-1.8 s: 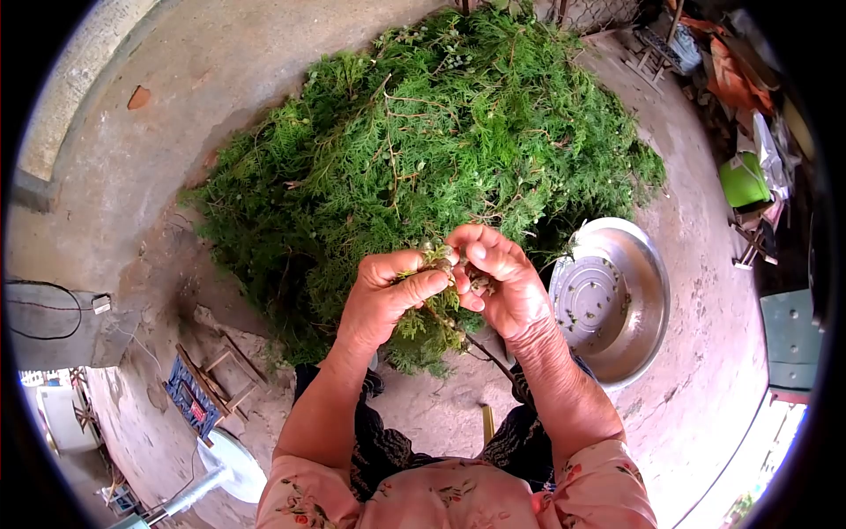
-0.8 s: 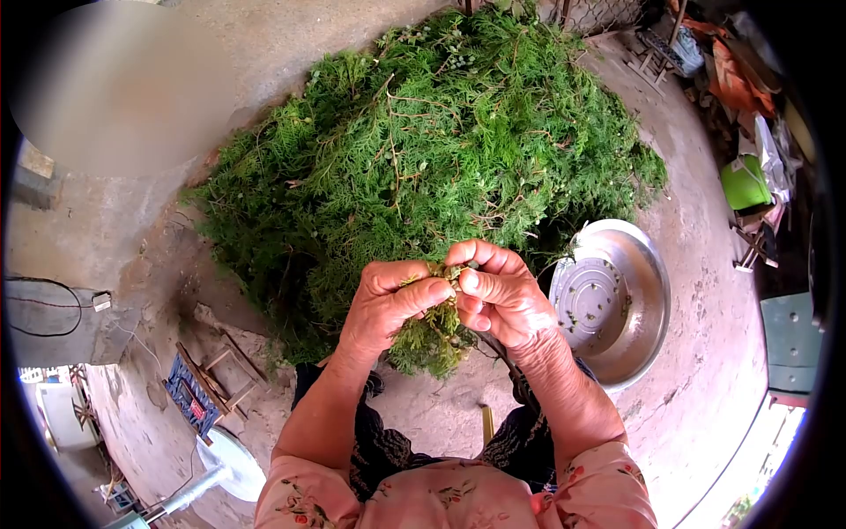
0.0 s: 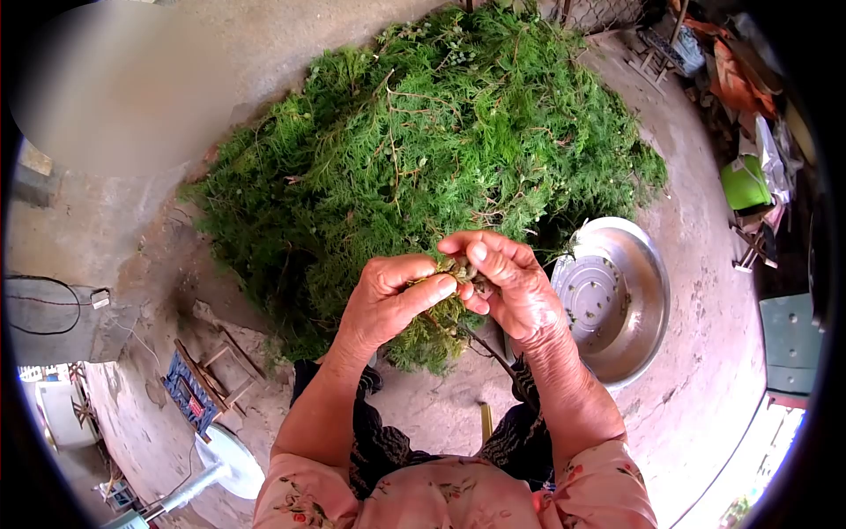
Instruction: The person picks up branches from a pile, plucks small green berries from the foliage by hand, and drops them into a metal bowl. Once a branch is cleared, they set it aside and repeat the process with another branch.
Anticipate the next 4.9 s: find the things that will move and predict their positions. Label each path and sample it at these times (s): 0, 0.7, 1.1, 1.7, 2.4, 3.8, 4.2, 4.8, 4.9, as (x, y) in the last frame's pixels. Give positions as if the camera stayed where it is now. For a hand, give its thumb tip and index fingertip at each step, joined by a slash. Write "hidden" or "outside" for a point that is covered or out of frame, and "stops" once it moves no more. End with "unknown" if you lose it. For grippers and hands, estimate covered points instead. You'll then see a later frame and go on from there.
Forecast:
yellow-green cypress branch: (430, 324) (437, 314) (421, 309) (429, 293) (441, 305) (357, 283) (351, 199) (341, 228) (357, 235)
handful of small green berries: (480, 282) (537, 255) hidden hidden hidden hidden hidden hidden hidden
left hand: (450, 280)/(424, 298) (434, 255)/(439, 265) (417, 245)/(421, 240) (432, 243)/(431, 241) (468, 275)/(459, 269) (258, 210)/(266, 215) (260, 228)/(299, 220) (317, 219)/(316, 210) (324, 220)/(320, 211)
right hand: (479, 244)/(451, 241) (542, 224)/(534, 226) (613, 284)/(602, 285) (471, 265)/(463, 233) (472, 267)/(465, 246) (489, 337)/(485, 309) (503, 277)/(506, 254) (488, 314)/(483, 314) (510, 326)/(503, 330)

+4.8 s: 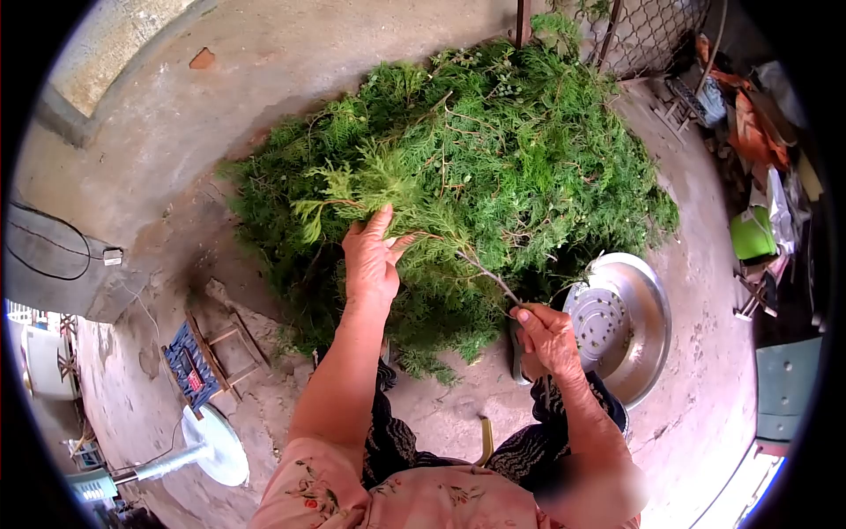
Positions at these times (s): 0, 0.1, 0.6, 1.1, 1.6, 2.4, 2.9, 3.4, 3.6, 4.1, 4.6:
yellow-green cypress branch: (403, 218) (419, 226) (697, 460) hidden hidden hidden hidden hidden hidden hidden hidden
forked cypress branch with berries: hidden hidden hidden hidden (562, 281) (534, 274) (469, 219) (399, 215) (429, 227) (460, 247) (474, 267)
left hand: (383, 206)/(380, 200) (391, 208)/(383, 201) (406, 235)/(409, 229) (383, 236)/(385, 231) (417, 231)/(422, 226) (436, 235)/(441, 229) (411, 227)/(414, 222) (415, 250)/(414, 210) (425, 277)/(440, 228) (444, 262)/(448, 222) (446, 224)/(449, 227)
right hand: (520, 313)/(514, 315) (540, 323)/(531, 329) (676, 507)/(672, 503) (661, 398)/(656, 399) (602, 265)/(601, 269) (609, 273)/(603, 290) (507, 255)/(505, 265) (424, 303)/(429, 293) (497, 235)/(489, 233) (509, 236)/(512, 216) (529, 246)/(509, 222)

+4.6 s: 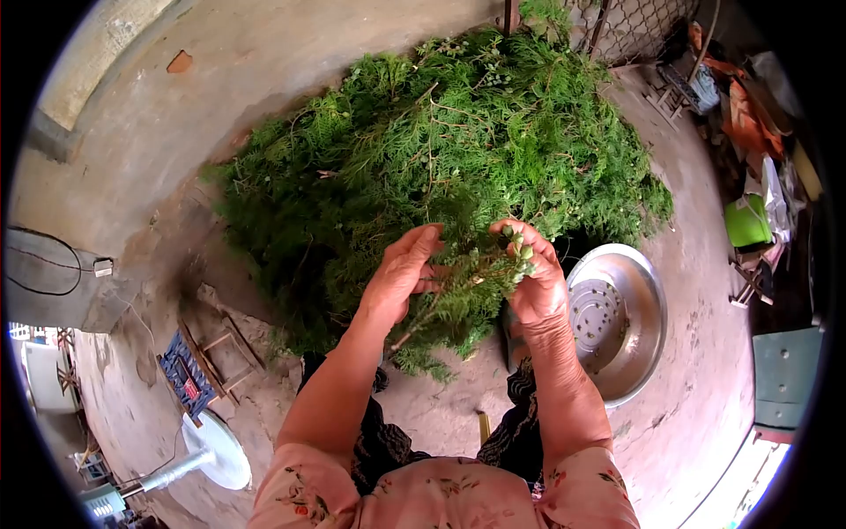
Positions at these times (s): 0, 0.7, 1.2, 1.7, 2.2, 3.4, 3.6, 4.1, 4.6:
forked cypress branch with berries: (463, 271) (418, 263) (413, 256) (440, 268) (446, 269) (432, 264) (435, 269) (445, 276) (439, 250)
left hand: (432, 227)/(437, 227) (353, 216)/(367, 205) (341, 210)/(356, 210) (446, 242)/(445, 239) (468, 261)/(465, 250) (422, 225)/(435, 233) (411, 220)/(428, 224) (402, 219)/(412, 263) (317, 205)/(290, 196)
right hand: (520, 251)/(499, 224) (495, 288)/(480, 266) (510, 228)/(502, 216) (477, 249)/(478, 225) (490, 242)/(482, 235) (597, 302)/(605, 296) (601, 305)/(618, 304) (438, 298)/(418, 311) (442, 297)/(449, 291)

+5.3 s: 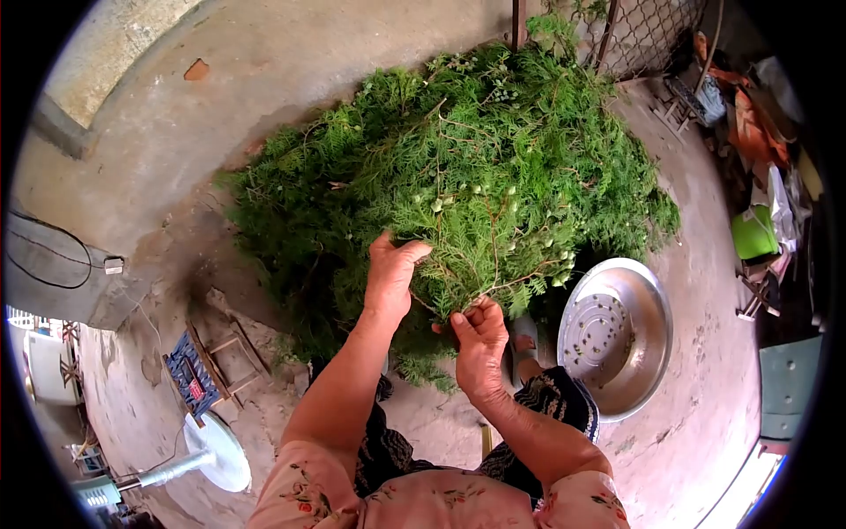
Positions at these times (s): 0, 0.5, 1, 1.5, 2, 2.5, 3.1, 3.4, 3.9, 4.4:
forked cypress branch with berries: (476, 249) (441, 257) (457, 297) (459, 303) (457, 308) (462, 313) (464, 318) (467, 319) (462, 321) (460, 321)
handful of small green berries: (443, 204) (419, 223) (454, 248) (457, 248) (464, 259) (466, 264) (513, 269) (514, 276) (515, 287) (516, 298)
left hand: (430, 244)/(422, 229) (429, 241)/(432, 243) (465, 264)/(469, 262) (467, 266)/(468, 271) (476, 274)/(474, 278) (476, 276)/(477, 276) (484, 283)/(485, 288) (488, 291)/(473, 295) (481, 293)/(474, 283) (479, 288)/(477, 279)
right hand: (457, 314)/(470, 301) (464, 308)/(469, 299) (468, 272)/(471, 252) (506, 253)/(498, 245) (480, 271)/(483, 259) (494, 265)/(487, 258) (531, 239)/(520, 244) (510, 263)/(499, 249) (495, 270)/(485, 265) (510, 265)/(497, 261)

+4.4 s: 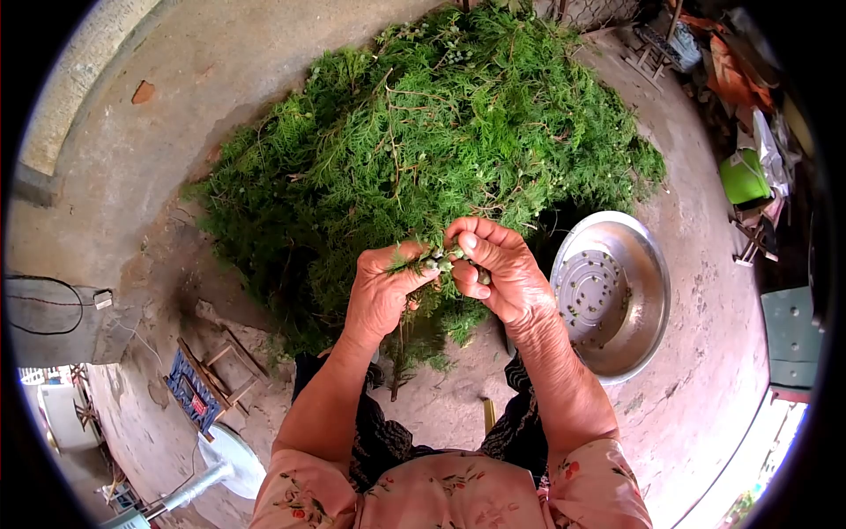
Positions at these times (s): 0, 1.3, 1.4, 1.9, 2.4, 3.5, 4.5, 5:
forked cypress branch with berries: (423, 304) (412, 312) (396, 325) (419, 457) outside (540, 303) (475, 313) (484, 276)
handful of small green berries: (478, 274) (537, 257) hidden hidden hidden hidden hidden hidden
left hand: (438, 266)/(437, 256) (409, 277)/(410, 280) (378, 278)/(388, 282) (273, 419)/(333, 452) (228, 528)/outside outside/(181, 515) (289, 484)/(288, 478) (333, 488)/(336, 480)
right hand: (466, 237)/(452, 234) (547, 226)/(537, 237) (589, 233)/(585, 240) (614, 339)/(622, 336) (546, 492)/(511, 492) (611, 358)/(600, 354) (546, 364)/(524, 360) (548, 326)/(536, 316)

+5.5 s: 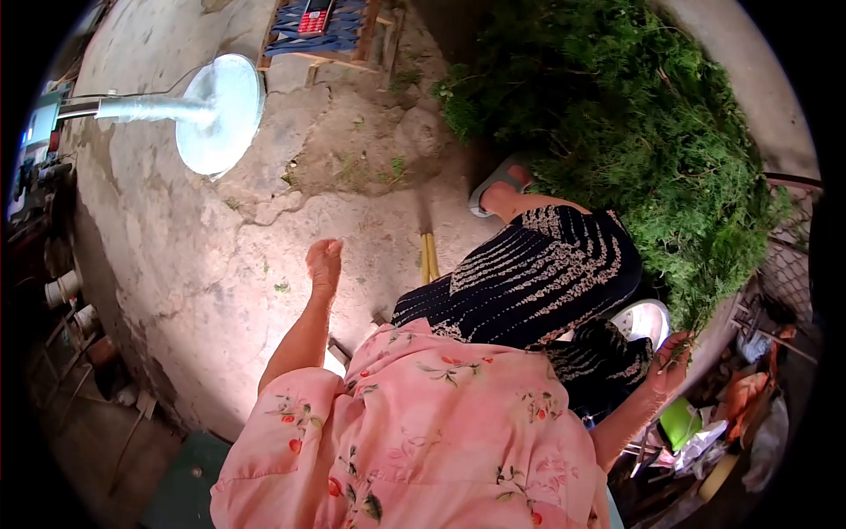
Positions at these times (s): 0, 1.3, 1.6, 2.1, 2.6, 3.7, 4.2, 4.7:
forked cypress branch with berries: (698, 288) (692, 350) (692, 366) (692, 372) (665, 399) (650, 402) (657, 405) (674, 411)
handful of small green berries: hidden hidden (718, 319) (719, 343) (691, 379) (676, 407) (676, 408) (627, 397)
left hand: (335, 241)/(333, 237) (703, 358)/(715, 344) (700, 361)/(703, 356) (708, 364)/(709, 361) (676, 394)/(681, 387) (667, 400)/(651, 397) (662, 406)/(651, 407) (696, 391)/(688, 397)
right hand: (689, 348)/(689, 339) (673, 376)/(677, 372) (654, 386)/(660, 386) (642, 384)/(647, 379) (680, 402)/(693, 384) (674, 415)/(680, 398) (677, 415)/(676, 401) (632, 396)/(628, 397)

